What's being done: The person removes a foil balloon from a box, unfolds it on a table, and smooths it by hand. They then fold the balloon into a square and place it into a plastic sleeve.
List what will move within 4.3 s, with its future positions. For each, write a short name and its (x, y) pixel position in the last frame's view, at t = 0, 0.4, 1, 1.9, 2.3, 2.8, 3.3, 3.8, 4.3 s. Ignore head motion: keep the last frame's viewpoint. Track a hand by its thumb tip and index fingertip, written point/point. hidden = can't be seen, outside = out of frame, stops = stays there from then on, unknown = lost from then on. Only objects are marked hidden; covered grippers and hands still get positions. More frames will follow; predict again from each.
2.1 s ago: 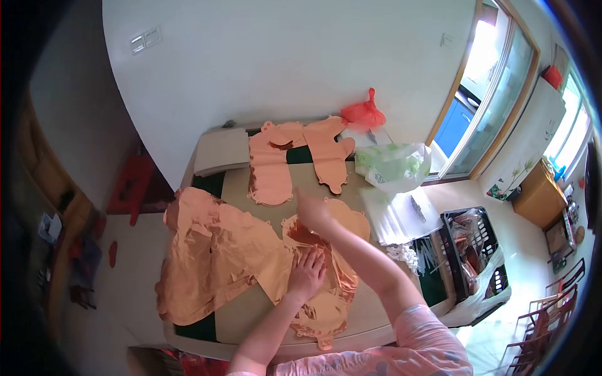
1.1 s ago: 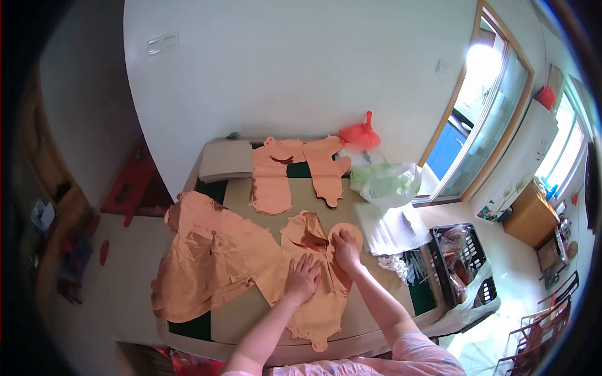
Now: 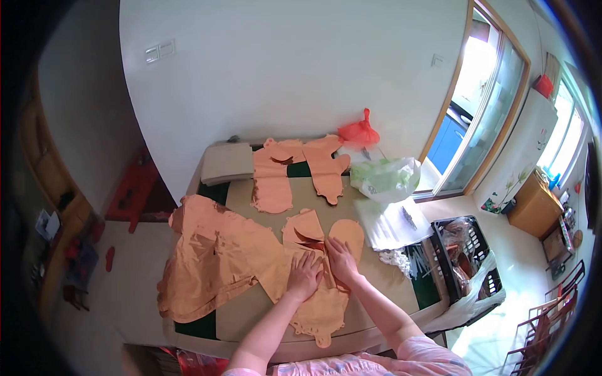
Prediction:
left hand: (322, 272)/(319, 259) (322, 273)/(319, 259) (318, 244)/(317, 237) (315, 229)/(313, 218) (319, 258)/(315, 243) stops
right hand: (329, 254)/(327, 242) (327, 258)/(325, 245) (325, 260)/(321, 247) (326, 260)/(322, 246) (324, 261)/(321, 247) (354, 254)/(360, 253) (343, 251)/(345, 239) (324, 263)/(320, 252) (328, 261)/(325, 246)

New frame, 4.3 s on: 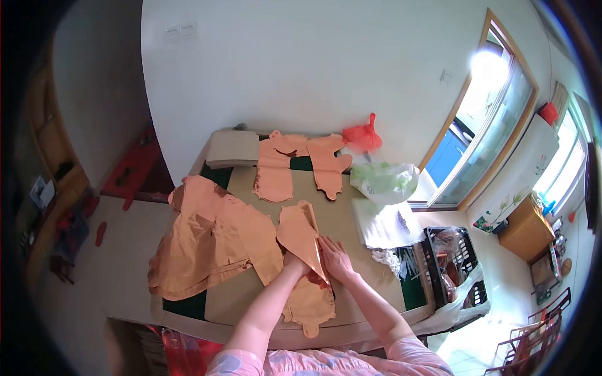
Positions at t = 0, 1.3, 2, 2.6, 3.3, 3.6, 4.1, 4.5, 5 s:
left hand: (317, 251)/(309, 233) (315, 245)/(309, 232) (317, 263)/(314, 247) (316, 262)/(314, 249) (317, 263)/(315, 248) (315, 255)/(314, 243) (314, 241)/(318, 231) (311, 225)/(314, 214) (289, 238)/(281, 226)
right hand: (322, 253)/(321, 238) (320, 255)/(318, 241) (321, 255)/(318, 242) (342, 293)/(330, 284) (320, 254)/(318, 241) stops

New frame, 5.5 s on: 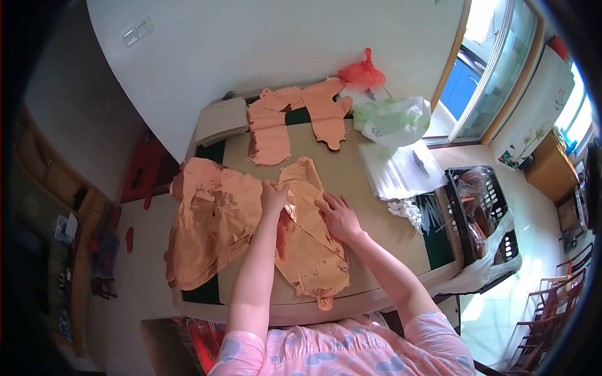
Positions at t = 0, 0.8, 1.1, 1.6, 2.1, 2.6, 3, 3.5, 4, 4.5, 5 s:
left hand: (289, 184)/(274, 182) (293, 182)/(286, 177) (295, 177)/(286, 173) (293, 172)/(291, 173) (305, 203)/(303, 191) (296, 202)/(292, 189) (249, 239)/(249, 234) (288, 237)/(284, 226) (291, 241)/(292, 229) (305, 286)/(307, 272) (313, 298)/(310, 277)
right hand: (324, 213)/(320, 202) (324, 215)/(319, 203) (325, 215)/(319, 203) (325, 216)/(319, 203) (325, 213)/(319, 200) (314, 206)/(311, 193) stops

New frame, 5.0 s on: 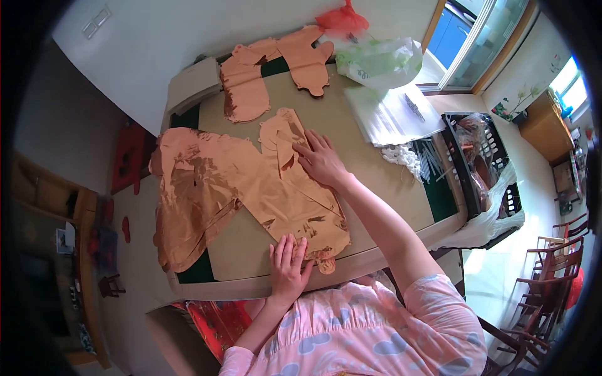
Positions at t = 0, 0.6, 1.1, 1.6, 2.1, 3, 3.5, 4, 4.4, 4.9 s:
left hand: (311, 262)/(304, 240) (305, 259)/(298, 242) (297, 257)/(293, 241) (295, 251)/(288, 235) (301, 240)/(287, 227) (274, 202)/(271, 188) (275, 203)/(275, 189) (275, 204)/(274, 189) (275, 204)/(276, 187) (265, 187)/(263, 175)

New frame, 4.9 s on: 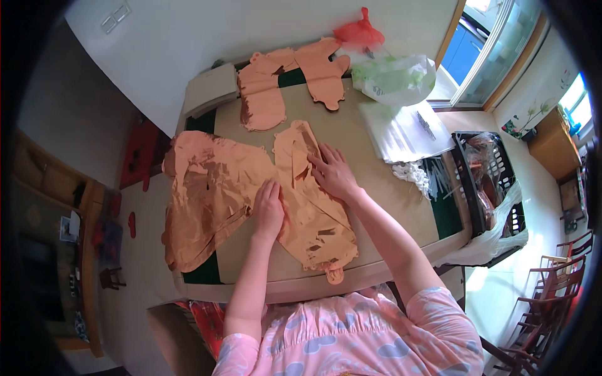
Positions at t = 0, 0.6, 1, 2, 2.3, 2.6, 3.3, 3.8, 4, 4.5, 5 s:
left hand: (277, 196)/(276, 184) (280, 196)/(281, 183) (257, 201)/(253, 190) (315, 177)/(310, 178) (311, 181)/(300, 163) (317, 187)/(307, 168) (300, 182)/(287, 166) (292, 192)/(283, 176) (290, 191)/(283, 175) (294, 207)/(288, 189) (304, 256)/(298, 228)

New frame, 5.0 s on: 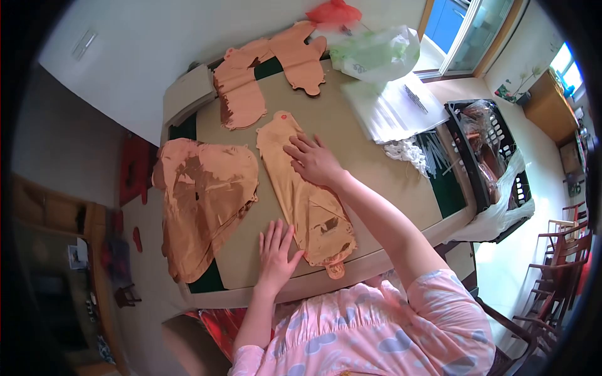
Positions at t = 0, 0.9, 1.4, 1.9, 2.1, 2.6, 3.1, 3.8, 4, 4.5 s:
left hand: (302, 253)/(292, 226) (277, 183)/(269, 167) (295, 181)/(286, 163) (294, 180)/(287, 162) (294, 180)/(286, 163) (294, 180)/(286, 163) (295, 182)/(286, 164) (309, 256)/(296, 224) (285, 245)/(270, 212) (199, 111)/(191, 96)
right hand: (294, 162)/(289, 148) (294, 163)/(289, 147) (307, 159)/(301, 143) (344, 265)/(330, 252) (344, 267)/(329, 255) (340, 249)/(328, 234) (304, 162)/(299, 145) (304, 162)/(299, 145) (305, 160)/(299, 142) (308, 154)/(304, 136)

